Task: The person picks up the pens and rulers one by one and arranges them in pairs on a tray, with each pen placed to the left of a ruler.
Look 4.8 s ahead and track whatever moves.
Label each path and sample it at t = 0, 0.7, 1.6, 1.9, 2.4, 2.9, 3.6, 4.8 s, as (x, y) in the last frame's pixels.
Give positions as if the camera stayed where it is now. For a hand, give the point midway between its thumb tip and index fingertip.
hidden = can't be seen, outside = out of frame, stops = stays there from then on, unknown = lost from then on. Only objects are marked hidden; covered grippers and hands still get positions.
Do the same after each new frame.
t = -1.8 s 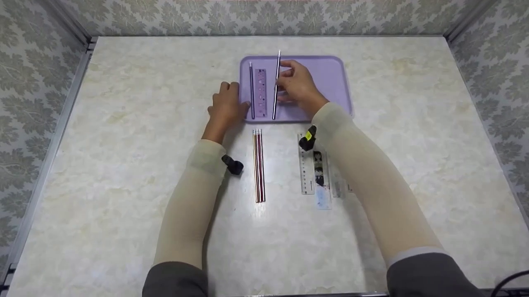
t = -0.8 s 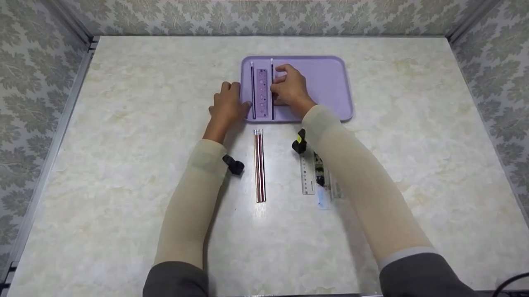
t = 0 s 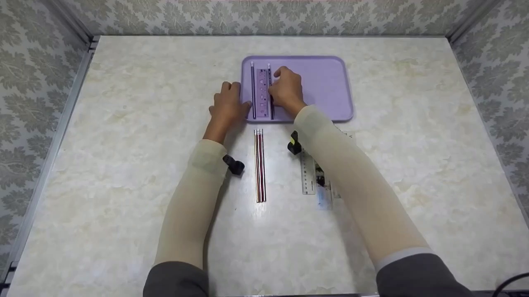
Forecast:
right hand: (270, 82) (276, 84) (276, 100) (279, 109) (282, 125) (286, 136) (294, 151) (293, 151)

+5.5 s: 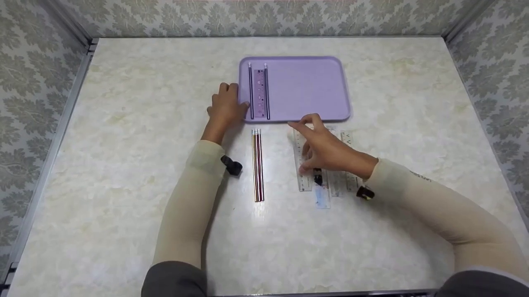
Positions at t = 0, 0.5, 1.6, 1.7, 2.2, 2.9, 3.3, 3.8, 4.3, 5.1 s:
clear ruler with black markings: (302, 160) (297, 155) (297, 139) (298, 137) (296, 123) (288, 98) (287, 91) (285, 87) (281, 86) (277, 89)
right hand: (290, 145) (291, 140) (291, 129) (292, 127) (290, 113) (284, 90) (282, 82) (279, 79) (276, 78) (274, 80)

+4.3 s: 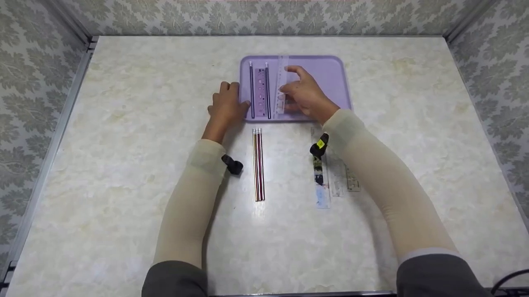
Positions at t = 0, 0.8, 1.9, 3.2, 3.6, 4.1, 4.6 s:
right hand: (277, 78) (275, 80) (275, 84) (266, 102) (253, 127) (250, 139) (253, 144)

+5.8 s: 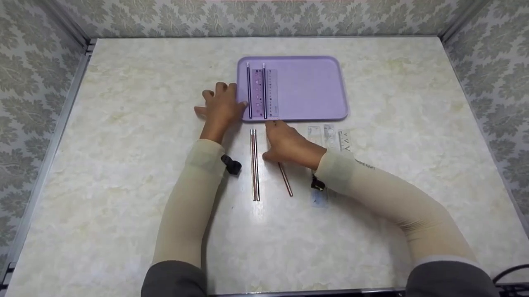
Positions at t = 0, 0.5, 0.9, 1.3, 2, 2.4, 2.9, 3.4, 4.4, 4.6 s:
red striped pencil: (280, 164) (282, 167) (284, 167) (285, 165) (279, 153) (281, 128) (286, 102) (286, 91) (284, 85) (282, 87)
right hand: (264, 141) (273, 157) (279, 165) (279, 164) (272, 147) (276, 125) (280, 98) (281, 87) (279, 80) (279, 83)

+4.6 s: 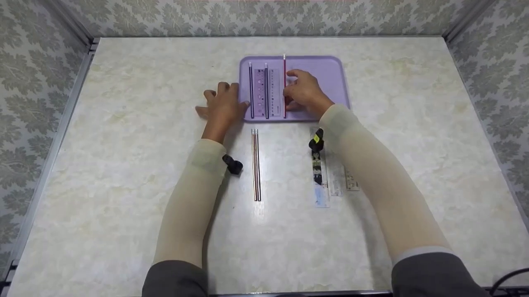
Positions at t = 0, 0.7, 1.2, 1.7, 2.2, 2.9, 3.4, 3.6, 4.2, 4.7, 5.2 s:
right hand: (281, 83) (283, 86) (283, 88) (288, 88) (292, 90) (292, 118) (301, 140) (306, 142) (307, 144) stops

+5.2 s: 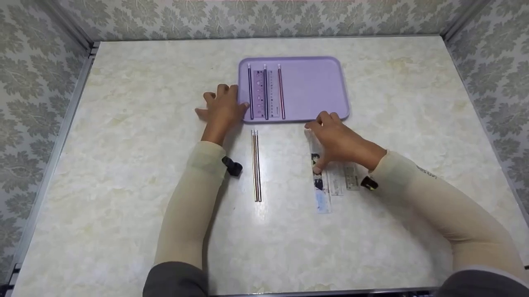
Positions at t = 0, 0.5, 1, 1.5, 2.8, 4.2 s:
clear ruler with cartoon figures: (318, 171) (315, 166) (313, 150) (314, 146) (299, 96) (293, 85)
right hand: (305, 147) (302, 140) (305, 134) (309, 129) (297, 82) (291, 72)

